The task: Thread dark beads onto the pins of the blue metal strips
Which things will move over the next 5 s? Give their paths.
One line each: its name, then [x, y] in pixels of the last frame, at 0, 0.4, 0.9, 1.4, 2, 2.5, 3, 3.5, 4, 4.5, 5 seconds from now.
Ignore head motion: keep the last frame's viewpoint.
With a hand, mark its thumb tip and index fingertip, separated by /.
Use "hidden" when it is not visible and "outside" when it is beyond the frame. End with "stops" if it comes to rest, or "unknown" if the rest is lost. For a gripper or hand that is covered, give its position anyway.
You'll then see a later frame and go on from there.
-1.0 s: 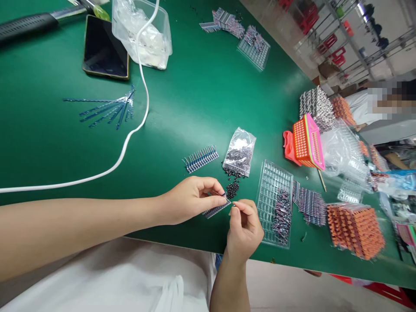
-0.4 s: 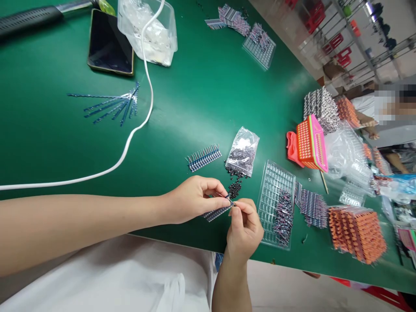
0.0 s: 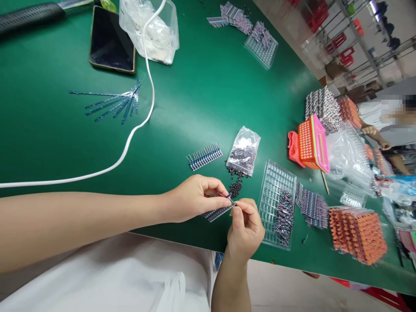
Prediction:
blue metal strip with pins: [218, 211] [218, 212] [217, 212] [215, 217] [211, 220] [210, 221] [209, 222] [208, 221] [209, 221] [212, 213] [217, 209]
left hand: [231, 205]/[227, 203] [231, 205]/[226, 203] [232, 205]/[227, 205] [230, 207]/[225, 210] [227, 210]/[220, 216] [226, 211]/[218, 217] [225, 212]/[217, 219] [223, 213]/[217, 222] [224, 212]/[217, 217] [229, 202]/[223, 207] [227, 204]/[226, 207]

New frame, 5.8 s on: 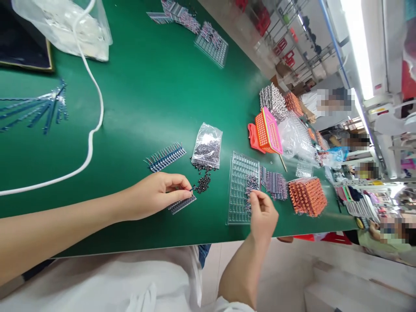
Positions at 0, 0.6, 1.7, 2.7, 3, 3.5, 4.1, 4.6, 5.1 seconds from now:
blue metal strip with pins: [183, 204] [180, 198] [179, 194] [179, 197] [180, 197] [187, 204] stops
left hand: [196, 193]/[188, 200] [194, 186]/[188, 190] [191, 182]/[187, 187] [192, 185]/[188, 190] [192, 187]/[188, 192] [193, 200]/[197, 202] [194, 200]/[193, 201] [195, 198]/[194, 201] [195, 198]/[197, 199]
right hand: [252, 195]/[251, 193] [236, 199]/[234, 193] [204, 200]/[201, 196] [202, 196]/[198, 196] [201, 197]/[197, 200] [205, 198]/[203, 199] stops

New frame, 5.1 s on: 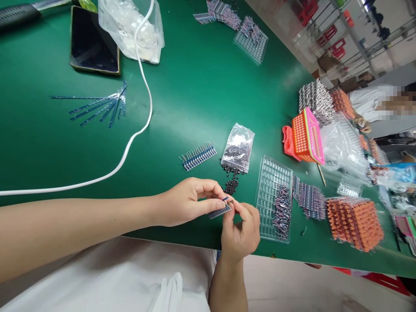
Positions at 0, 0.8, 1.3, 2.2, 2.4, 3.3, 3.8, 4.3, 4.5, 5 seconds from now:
blue metal strip with pins: [219, 211] [216, 211] [215, 211] [213, 212] [211, 217] [207, 221] [205, 224] [204, 223] [206, 220] [215, 209]
left hand: [226, 205]/[228, 205] [225, 203]/[222, 204] [224, 203]/[221, 206] [225, 205]/[221, 208] [224, 207]/[220, 210] [221, 211]/[215, 216] [220, 213]/[213, 221] [220, 212]/[213, 219] [222, 209]/[214, 214] [222, 203]/[222, 203]
right hand: [231, 206]/[232, 204] [231, 208]/[231, 208] [231, 208]/[230, 208] [229, 208]/[229, 210] [229, 211]/[227, 211] [224, 213]/[222, 213] [221, 216]/[221, 215] [220, 215]/[221, 214] [222, 211]/[223, 211] [230, 206]/[230, 206]

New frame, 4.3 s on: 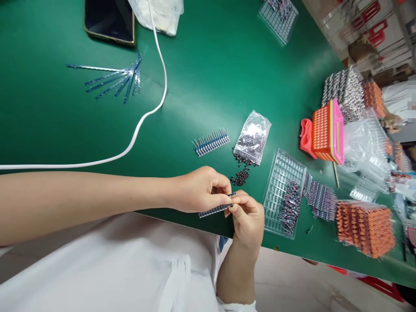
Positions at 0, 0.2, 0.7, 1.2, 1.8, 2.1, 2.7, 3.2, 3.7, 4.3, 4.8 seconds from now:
blue metal strip with pins: [214, 210] [217, 208] [225, 198] [221, 203] [223, 190] [223, 187] [222, 183] [222, 181] [222, 182] [226, 187] [232, 199]
left hand: [232, 201]/[223, 207] [234, 199]/[225, 203] [234, 193]/[233, 193] [236, 198]/[231, 202] [239, 184]/[228, 185] [239, 179]/[229, 180] [235, 174]/[229, 176] [236, 173]/[229, 175] [235, 173]/[230, 176] [235, 183]/[233, 185] [238, 199]/[237, 199]
right hand: [230, 204]/[232, 203] [232, 201]/[233, 200] [241, 196]/[241, 196] [242, 198]/[239, 198] [315, 196]/[311, 193] [310, 200]/[306, 193] [240, 193]/[236, 187] [239, 194]/[236, 185] [237, 192]/[233, 184] [242, 193]/[239, 195] [245, 196]/[244, 194]

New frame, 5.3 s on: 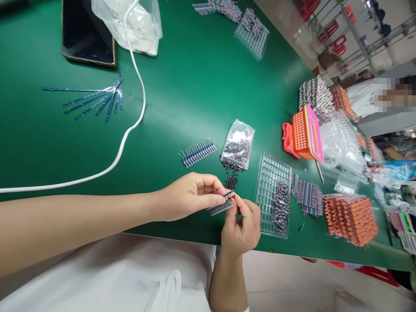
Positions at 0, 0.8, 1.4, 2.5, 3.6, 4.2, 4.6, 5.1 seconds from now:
blue metal strip with pins: [220, 206] [220, 208] [220, 205] [217, 206] [215, 210] [211, 216] stops
left hand: [227, 201]/[225, 200] [226, 206]/[225, 207] [226, 201]/[226, 202] [226, 200]/[222, 201] [225, 202]/[221, 202] [225, 206]/[222, 207] stops
right hand: [233, 202]/[234, 197] [233, 201]/[234, 197] [231, 203]/[232, 200] [232, 205]/[231, 205] [230, 206]/[230, 206] [230, 207]/[227, 208] stops

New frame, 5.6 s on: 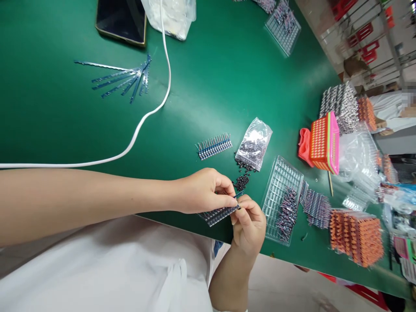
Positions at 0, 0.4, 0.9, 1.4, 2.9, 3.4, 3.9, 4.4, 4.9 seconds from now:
blue metal strip with pins: [220, 214] [219, 216] [217, 217] [217, 216] [223, 208] [226, 206] [228, 204] [226, 196] [227, 190]
single beaded pin piece: hidden hidden hidden hidden hidden hidden [239, 204] [302, 199] hidden
left hand: [238, 205]/[230, 208] [237, 207]/[228, 211] [235, 209]/[226, 213] [232, 208]/[224, 214] [234, 204]/[233, 205] [234, 203]/[231, 207] [239, 198]/[230, 200] [240, 191]/[229, 192] [238, 185]/[231, 186]
right hand: [240, 207]/[236, 208] [236, 210]/[233, 209] [233, 211]/[232, 210] [231, 210]/[232, 209] [238, 204]/[237, 203] [241, 206]/[238, 204] [251, 213]/[247, 212] [305, 201]/[301, 199] [257, 213]/[253, 206]

